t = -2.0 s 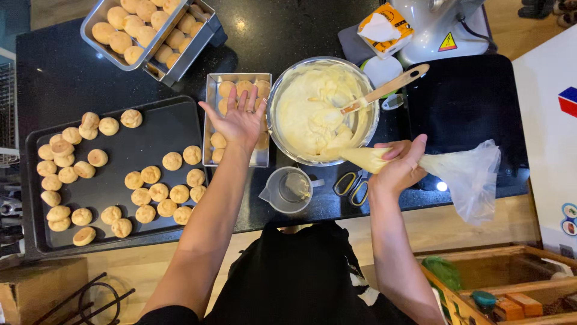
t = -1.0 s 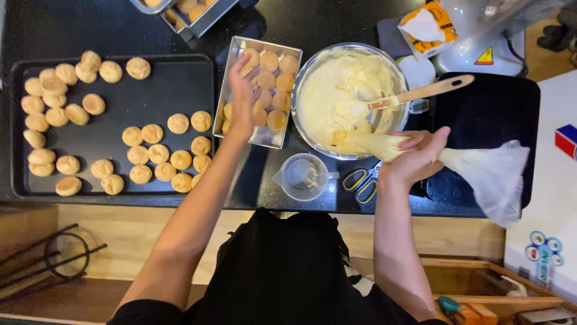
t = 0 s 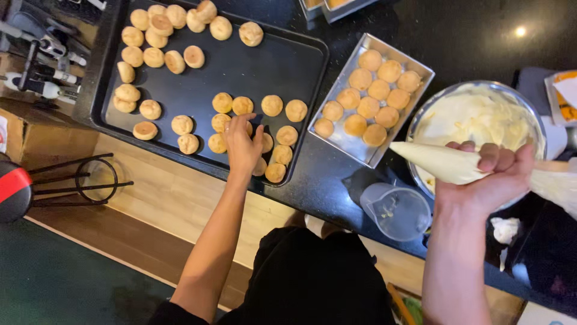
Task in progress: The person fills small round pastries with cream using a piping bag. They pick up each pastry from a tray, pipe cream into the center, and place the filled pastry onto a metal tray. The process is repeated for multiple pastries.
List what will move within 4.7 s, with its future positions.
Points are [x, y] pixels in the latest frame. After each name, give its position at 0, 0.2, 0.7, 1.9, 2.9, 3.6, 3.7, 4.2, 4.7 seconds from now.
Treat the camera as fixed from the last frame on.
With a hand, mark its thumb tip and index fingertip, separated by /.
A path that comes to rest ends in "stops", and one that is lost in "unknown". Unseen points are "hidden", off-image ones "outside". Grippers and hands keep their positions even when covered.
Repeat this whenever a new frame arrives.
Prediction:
clear plastic piping bag: [487, 169] [476, 153] [429, 129] [455, 128] outside outside outside outside outside
small round pastry: [196, 21] [196, 21] [196, 21] [251, 64] [439, 141] [445, 142] [450, 141] [427, 134] [349, 115]
small round pastry: [194, 57] [194, 57] [212, 57] [250, 72] stops
left hand: [261, 128]/[254, 116] [254, 119]/[244, 108] [219, 61]/[206, 49] [250, 64]/[242, 53] [441, 156]/[449, 128] [445, 155]/[449, 131] [452, 159]/[455, 131] [424, 139]/[427, 132] [357, 127]/[352, 107]
right hand: [536, 153]/[496, 176] [515, 136]/[480, 161] [463, 103]/[434, 133] [480, 96]/[445, 126] outside outside outside outside/[565, 207] outside/[566, 221]

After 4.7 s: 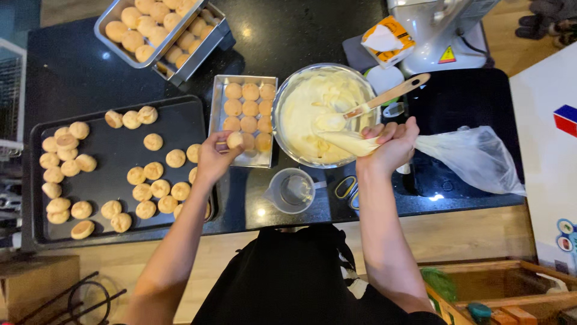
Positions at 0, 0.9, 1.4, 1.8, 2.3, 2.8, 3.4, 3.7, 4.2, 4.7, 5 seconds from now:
clear plastic piping bag: [419, 146] [405, 143] [329, 120] [246, 126] [311, 113] [337, 124] [361, 121] [363, 121] [359, 123] [365, 126] [373, 132]
small round pastry: [235, 141] [233, 156] [227, 156] stops
small round pastry: [81, 210] [81, 210] [81, 210] [83, 218] [132, 163] [236, 142] [272, 138] [273, 138] [275, 139] [280, 137] [285, 135]
left hand: [243, 147]/[235, 134] [238, 159]/[234, 157] [126, 191]/[118, 192] [95, 214]/[93, 217] [139, 167]/[136, 160] [237, 147]/[244, 129] [272, 150]/[276, 130] [274, 150]/[277, 129] [276, 149]/[281, 132] [281, 147]/[283, 128] [289, 146]/[286, 124]
right hand: [418, 119]/[398, 142] [400, 118]/[386, 129] [343, 92]/[336, 116] [247, 96]/[248, 125] [305, 84]/[295, 115] [338, 91]/[319, 126] [349, 87]/[339, 112] [354, 89]/[343, 117] [341, 92]/[333, 109] [347, 96]/[340, 115] [365, 103]/[355, 120]

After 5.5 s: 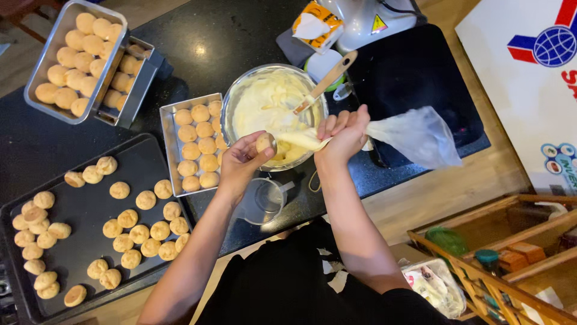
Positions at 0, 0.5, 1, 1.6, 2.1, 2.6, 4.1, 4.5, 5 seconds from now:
clear plastic piping bag: [370, 134] [381, 145] [361, 152] [392, 167] [379, 159] [376, 159] [344, 156] [295, 225] [265, 236]
rectangular metal tray: [196, 144] [196, 144] [196, 144] [196, 144] [196, 144] [196, 144] [85, 55] [87, 55] [60, 126]
small round pastry: [265, 144] [270, 140] [267, 139] [234, 145] [229, 177] [237, 178] hidden hidden hidden
left hand: [270, 152]/[265, 134] [272, 145]/[269, 130] [276, 146]/[263, 128] [236, 152]/[231, 134] [237, 179]/[224, 175] [237, 185]/[224, 175] [85, 88]/[85, 91] [72, 61]/[61, 75] [229, 223]/[236, 198]
right hand: [368, 105]/[350, 132] [381, 115]/[361, 139] [366, 121]/[342, 146] [394, 135]/[368, 157] [373, 126]/[355, 154] [369, 127]/[353, 158] [315, 131]/[307, 158] [267, 186]/[263, 193] [260, 216]/[251, 199]

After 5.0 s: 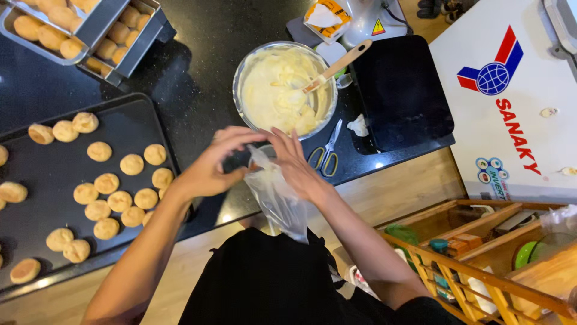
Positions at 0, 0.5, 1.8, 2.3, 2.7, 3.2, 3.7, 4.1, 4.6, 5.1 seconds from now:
clear plastic piping bag: [275, 191] [269, 151] [272, 172] [255, 169] [265, 170] [254, 175] [258, 176] [256, 171] [286, 180] [296, 183]
wooden-handled spatula: [336, 68] [336, 68] [336, 68] [336, 68] [336, 68] [336, 68] [330, 73] [314, 69] [323, 82] [329, 125]
clear plastic measuring cup: [263, 164] [263, 164] [263, 164] [263, 164] [268, 177] [263, 175] [263, 173] [262, 165] [281, 174] [288, 180]
left hand: [243, 173]/[257, 146] [257, 164]/[249, 158] [208, 184]/[216, 186] [212, 170]/[217, 168] [229, 175]/[235, 173] [268, 194]/[258, 179] [274, 192]/[255, 166] [273, 194]/[261, 161] [291, 201]/[264, 145] [299, 203]/[265, 145]
right hand: [268, 176]/[259, 159] [294, 165]/[292, 128] [324, 148]/[318, 157] [295, 154]/[292, 155] [303, 159]/[298, 165] [359, 39]/[385, 33] [326, 55]/[352, 42] [322, 52]/[326, 52] [337, 84]/[352, 74] [331, 128]/[357, 127]

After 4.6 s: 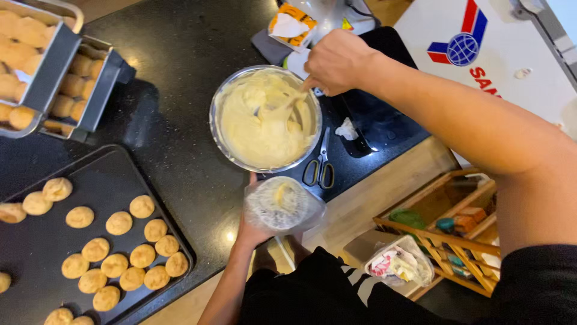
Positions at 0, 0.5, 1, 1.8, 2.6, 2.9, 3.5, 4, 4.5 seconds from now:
clear plastic piping bag: [281, 204] [292, 205] [293, 191] [251, 197] [243, 200] [257, 190] [291, 192] [246, 195] [256, 185]
wooden-handled spatula: [299, 94] [313, 139] [299, 141] [267, 201] [271, 237] [293, 137] [298, 132] [295, 129] [287, 166]
clear plastic measuring cup: [278, 206] [286, 210] [289, 199] [247, 214] [238, 214] [252, 199] [284, 198] [243, 204] [257, 200]
left hand: [292, 227]/[249, 172] [300, 226]/[250, 172] [304, 218]/[257, 166] [273, 212]/[241, 189] [268, 225]/[242, 200] [277, 211]/[247, 186] [300, 214]/[248, 165] [269, 218]/[235, 189] [275, 206]/[244, 179]
right hand: [314, 92]/[328, 78] [316, 138]/[343, 132] [315, 135]/[327, 145] [289, 161]/[313, 136] [321, 220]/[329, 214] [358, 89]/[379, 69] [313, 123]/[327, 118] [319, 124]/[330, 136] [305, 135]/[326, 117]

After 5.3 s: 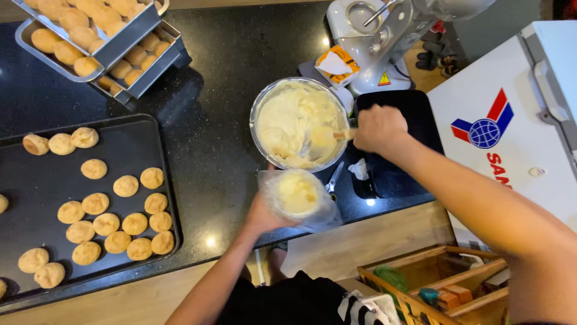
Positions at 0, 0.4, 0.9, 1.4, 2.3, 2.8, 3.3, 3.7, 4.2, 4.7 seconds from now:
clear plastic piping bag: [298, 196] [305, 197] [269, 184] [278, 182] [292, 199] [293, 193] [273, 184] [278, 184] [252, 200] [241, 208]
wooden-handled spatula: [343, 135] [315, 164] [336, 143] [313, 165] [328, 139] [315, 159] [351, 133] [326, 169] [338, 119] [340, 140]
clear plastic measuring cup: [296, 197] [301, 198] [268, 186] [278, 184] [289, 199] [289, 194] [272, 186] [275, 187] [249, 201] [240, 209]
left hand: [302, 221]/[275, 164] [306, 225]/[290, 172] [279, 214]/[261, 175] [287, 211]/[272, 179] [292, 223]/[268, 163] [295, 223]/[283, 177] [287, 213]/[257, 177] [296, 214]/[270, 182] [269, 224]/[244, 192] [258, 225]/[230, 195]
right hand: [356, 134]/[368, 126] [323, 164]/[337, 179] [359, 155]/[362, 169] [343, 170]/[343, 158] [337, 138]/[353, 142] [329, 165]/[337, 180] [379, 138]/[386, 152] [350, 181]/[356, 170] [361, 121]/[378, 123] [328, 192]/[313, 199]

